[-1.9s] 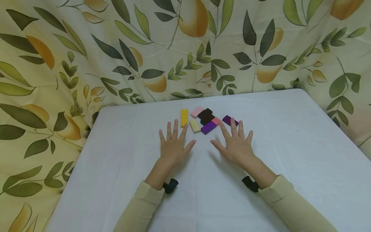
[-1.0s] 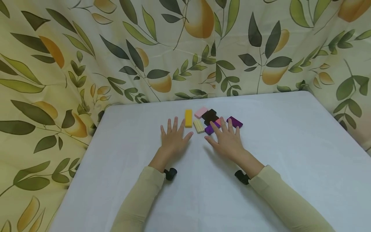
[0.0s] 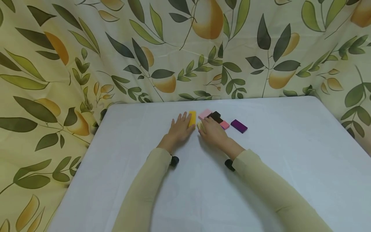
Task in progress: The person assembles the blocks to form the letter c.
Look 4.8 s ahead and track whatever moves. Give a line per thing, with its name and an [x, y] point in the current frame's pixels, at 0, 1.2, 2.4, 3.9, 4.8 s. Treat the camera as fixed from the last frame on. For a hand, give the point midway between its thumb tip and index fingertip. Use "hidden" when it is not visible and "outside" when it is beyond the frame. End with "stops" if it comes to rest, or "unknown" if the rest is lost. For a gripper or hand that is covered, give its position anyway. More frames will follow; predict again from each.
yellow block: [192, 119] [192, 126] [192, 138] [195, 153] [195, 160]
natural wood block: [200, 127] [200, 132] [203, 142] [208, 151] [209, 154]
left hand: [200, 119] [200, 131] [202, 141] [205, 158] [205, 166]
right hand: [207, 125] [209, 135] [212, 147] [215, 154] [217, 156]

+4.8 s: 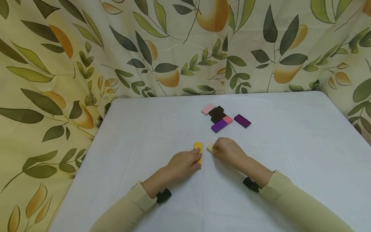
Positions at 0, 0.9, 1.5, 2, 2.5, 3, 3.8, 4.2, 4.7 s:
natural wood block: [212, 149] [211, 168] [205, 177] [203, 177] [203, 176] [203, 177] [207, 178] stops
right hand: [220, 151] [219, 171] [214, 180] [212, 181] [211, 180] [210, 179] [220, 144] [225, 131] [225, 127]

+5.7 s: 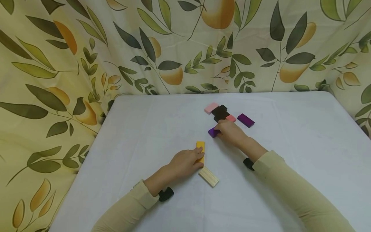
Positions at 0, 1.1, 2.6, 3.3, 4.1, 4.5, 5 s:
bright violet block: [214, 131] [207, 135] stops
right hand: [222, 133] [214, 137] [211, 137] [213, 135] [230, 125] [247, 119] [249, 119]

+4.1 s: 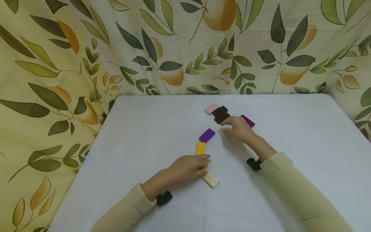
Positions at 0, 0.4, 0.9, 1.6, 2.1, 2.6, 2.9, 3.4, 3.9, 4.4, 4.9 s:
dark purple block: [248, 121] [245, 120] [245, 120] [247, 130] [246, 139] [242, 150] [238, 158] [236, 166] [234, 173] [231, 179] [228, 184]
left hand: [215, 168] [217, 176] [217, 180] stops
right hand: [230, 126] [248, 120] [250, 120] [252, 131] [251, 141] [248, 153] [244, 162] [242, 170] [238, 177] [236, 183] [233, 187]

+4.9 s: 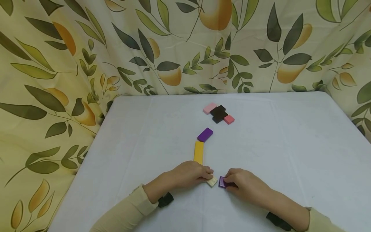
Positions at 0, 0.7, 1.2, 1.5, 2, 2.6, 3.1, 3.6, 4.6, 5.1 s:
left hand: [217, 179] [217, 179] [217, 178] [217, 178] [217, 179] [217, 179] [217, 174] [217, 151] [215, 136] [215, 138]
right hand: [231, 186] [230, 187] [226, 185] [225, 185] [226, 186] [225, 187] [225, 178] [229, 148] [228, 121] [225, 120]

